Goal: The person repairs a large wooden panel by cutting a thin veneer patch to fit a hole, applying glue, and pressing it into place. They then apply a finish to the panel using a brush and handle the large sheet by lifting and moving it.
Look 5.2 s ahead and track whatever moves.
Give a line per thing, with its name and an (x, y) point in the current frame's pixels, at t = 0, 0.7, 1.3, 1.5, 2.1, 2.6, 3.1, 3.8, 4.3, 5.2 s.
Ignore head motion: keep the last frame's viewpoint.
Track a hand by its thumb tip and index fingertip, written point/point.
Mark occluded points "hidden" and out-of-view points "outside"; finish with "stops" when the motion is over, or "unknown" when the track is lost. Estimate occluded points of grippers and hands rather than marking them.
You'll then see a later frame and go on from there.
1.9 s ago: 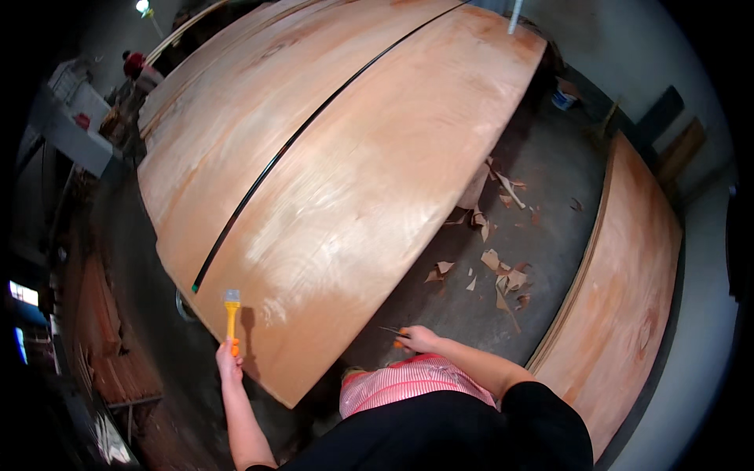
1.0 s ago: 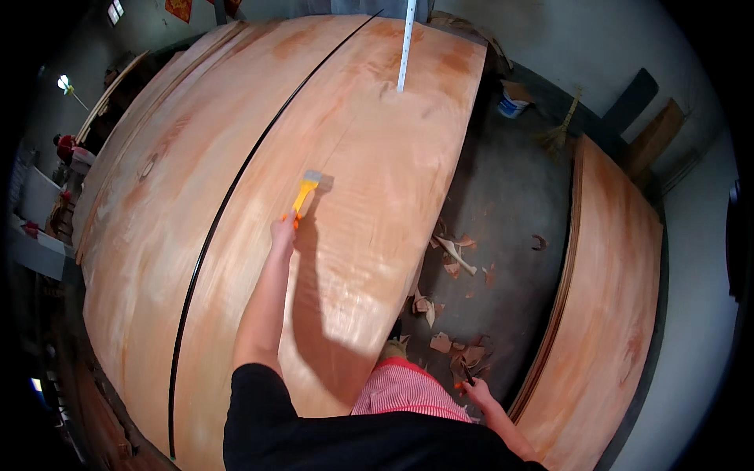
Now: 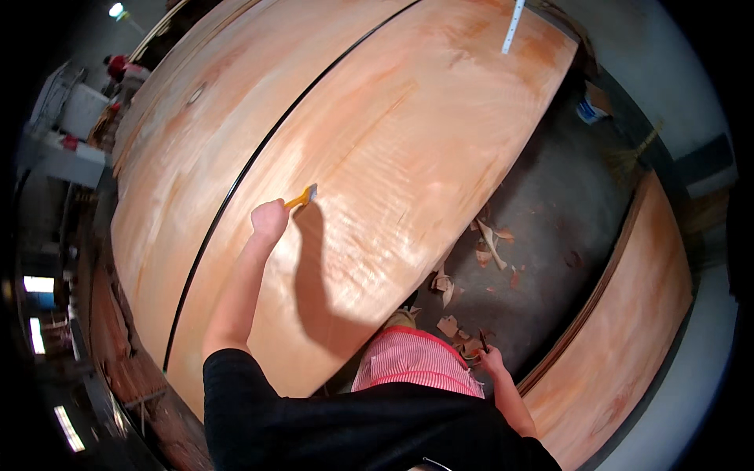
yellow-handled brush: (300, 199) (230, 330) (168, 394) (179, 385) (186, 371) (167, 372) (245, 266) (249, 268) (258, 268) (206, 380)
dark utility knife: (484, 343) (487, 364) (444, 384) (428, 391) (374, 409) (375, 413) (417, 387) (435, 374) (436, 373) (384, 398)
left hand: (287, 208)/(280, 212) (223, 347)/(226, 349) (178, 405)/(182, 402) (181, 394)/(187, 393) (184, 377)/(187, 379) (168, 386)/(173, 384) (231, 288)/(236, 290) (235, 282)/(231, 285) (244, 281)/(240, 283) (198, 391)/(201, 393)
right hand: (479, 351)/(477, 353) (486, 373)/(487, 372) (404, 393)/(411, 394) (374, 396)/(382, 397) (372, 422)/(377, 418) (373, 418)/(379, 420) (409, 396)/(408, 395) (433, 380)/(437, 380) (432, 382)/(434, 381) (383, 403)/(385, 405)

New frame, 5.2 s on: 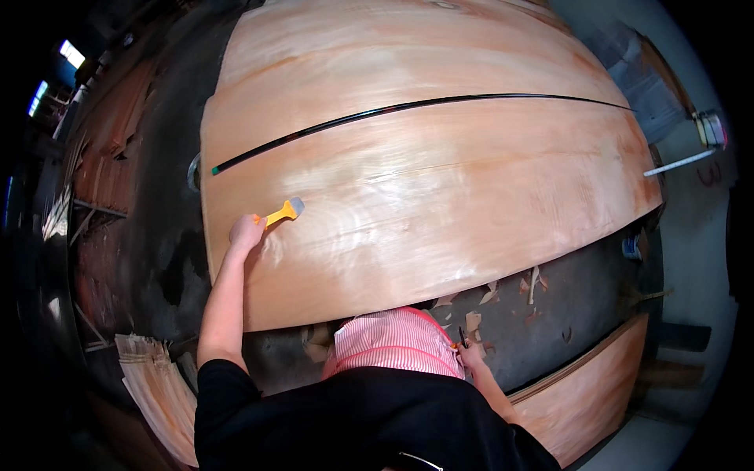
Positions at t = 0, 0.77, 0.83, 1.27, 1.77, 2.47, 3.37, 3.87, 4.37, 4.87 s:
yellow-handled brush: (279, 214) (195, 291) (191, 292) (180, 223) (211, 207) (198, 199) stops
dark utility knife: (463, 339) (414, 367) (410, 371) (374, 319) (253, 180) (205, 187) (248, 151) (261, 293) (227, 257) (248, 303)
long black rod with green cap: (406, 106) (406, 106) (406, 106) (406, 106) (406, 106) (346, 119) (318, 159) (201, 218) (202, 190) (199, 196)
large thin veneer sheet: (418, 153) (418, 153) (418, 153) (418, 153) (418, 153) (418, 153) (399, 197) (437, 216) (442, 210) (442, 210)
left hand: (262, 220)/(257, 226) (181, 304)/(189, 310) (177, 305)/(186, 310) (170, 236)/(178, 239) (193, 209)/(197, 211) (209, 212)/(213, 208) (199, 251)/(200, 247) (196, 232)/(196, 223) (204, 198)/(204, 196) (212, 191)/(215, 176)
right hand: (459, 344)/(457, 347) (410, 374)/(409, 375) (404, 374)/(403, 375) (364, 326)/(362, 322) (253, 186)/(256, 174) (207, 194)/(207, 181) (242, 162)/(248, 144) (249, 293)/(258, 283) (219, 258)/(223, 248) (240, 301)/(245, 293)

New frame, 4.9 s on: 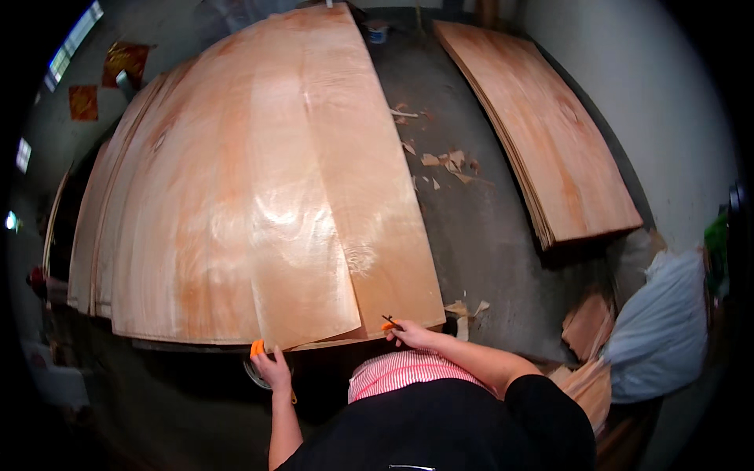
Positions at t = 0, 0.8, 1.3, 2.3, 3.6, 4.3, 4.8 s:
dark utility knife: (394, 324) (528, 267) (497, 199) (420, 78) (353, 75) stops
left hand: (276, 348)/(261, 342) (405, 298)/(377, 281) (419, 306)/(383, 287) (382, 89)/(377, 94) (344, 70)/(340, 70) stops
right hand: (391, 331)/(384, 329) (526, 273)/(520, 272) (497, 204)/(490, 204) (423, 78)/(422, 79) (362, 74)/(356, 72) stops

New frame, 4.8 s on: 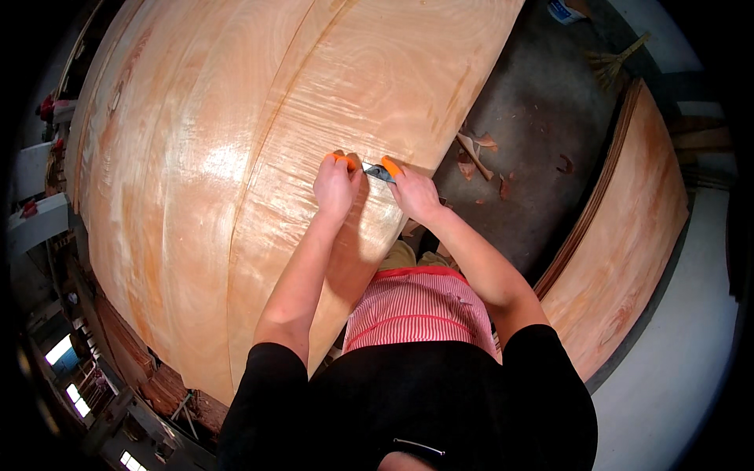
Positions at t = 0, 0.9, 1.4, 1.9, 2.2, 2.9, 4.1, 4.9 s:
dark utility knife: (381, 173) (381, 170) (377, 172) (401, 170) (496, 1) outside (459, 122) (396, 150)
small piece of white tape: hidden hidden hidden hidden hidden hidden (436, 123) (393, 168)
left hand: (358, 173)/(349, 171) (358, 172)/(351, 168) (367, 202)/(358, 173) (376, 198)/(359, 170) (372, 179)/(351, 159) (392, 176)/(373, 153) (304, 29)/(330, 10) (382, 203)/(351, 184)
right hand: (393, 187)/(397, 176) (395, 184)/(394, 169) (395, 185)/(395, 174) (410, 179)/(417, 167) (479, 2)/outside outside (441, 123)/(442, 135) (396, 165)/(392, 159)

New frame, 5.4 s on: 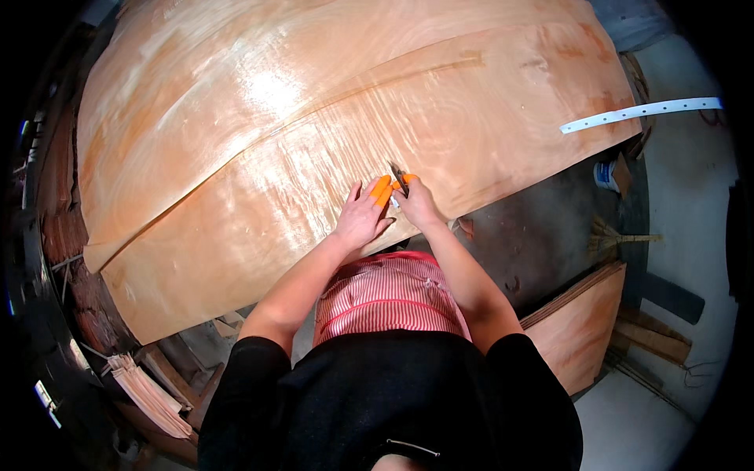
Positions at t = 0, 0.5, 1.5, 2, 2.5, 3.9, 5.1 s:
dark utility knife: (399, 179) (400, 178) (451, 220) (397, 216) (382, 237) (276, 336) (113, 249)
large thin veneer sheet: (336, 141) (336, 141) (336, 141) (336, 141) (336, 141) (336, 141) (118, 273)
left hand: (390, 220)/(388, 188) (382, 230)/(383, 197) (392, 236)/(396, 205) (345, 265)/(347, 246) (319, 288)/(317, 272) (262, 408)/(263, 404) (105, 300)/(98, 292)
right hand: (396, 192)/(404, 182) (395, 192)/(404, 187) (442, 226)/(443, 226) (394, 213)/(392, 204) (391, 243)/(383, 222) (279, 341)/(276, 333) (111, 254)/(118, 250)

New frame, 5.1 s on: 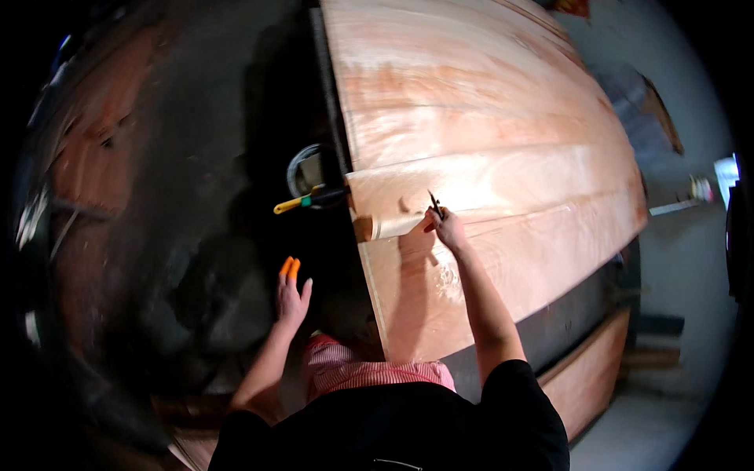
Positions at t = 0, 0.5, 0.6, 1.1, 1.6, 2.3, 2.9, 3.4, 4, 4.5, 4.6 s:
dark utility knife: (436, 207) (451, 275) (449, 276) (443, 315) (464, 443) outside outside outside outside outside outside
long black rod with green cap: (324, 198) (333, 199) (333, 197) (397, 331) (440, 455) outside outside outside outside outside outside
large thin veneer sheet: (518, 230) (512, 230) (515, 230) (540, 281) (545, 379) (552, 434) (546, 424) (556, 415) (557, 412) (548, 399) (544, 395)
left hand: (311, 284)/(298, 265) (326, 207)/(325, 195) (328, 207)/(327, 196) (365, 352)/(375, 332) (365, 373)/(368, 364) (419, 389)/(405, 388) (438, 381)/(439, 387) (443, 377)/(441, 381) (445, 389)/(443, 394) (427, 387)/(427, 388) (431, 386)/(431, 387)
right hand: (431, 211)/(430, 213) (440, 278)/(437, 280) (437, 279)/(434, 282) (429, 310)/(426, 308) (469, 437)/(464, 439) outside outside outside outside outside outside

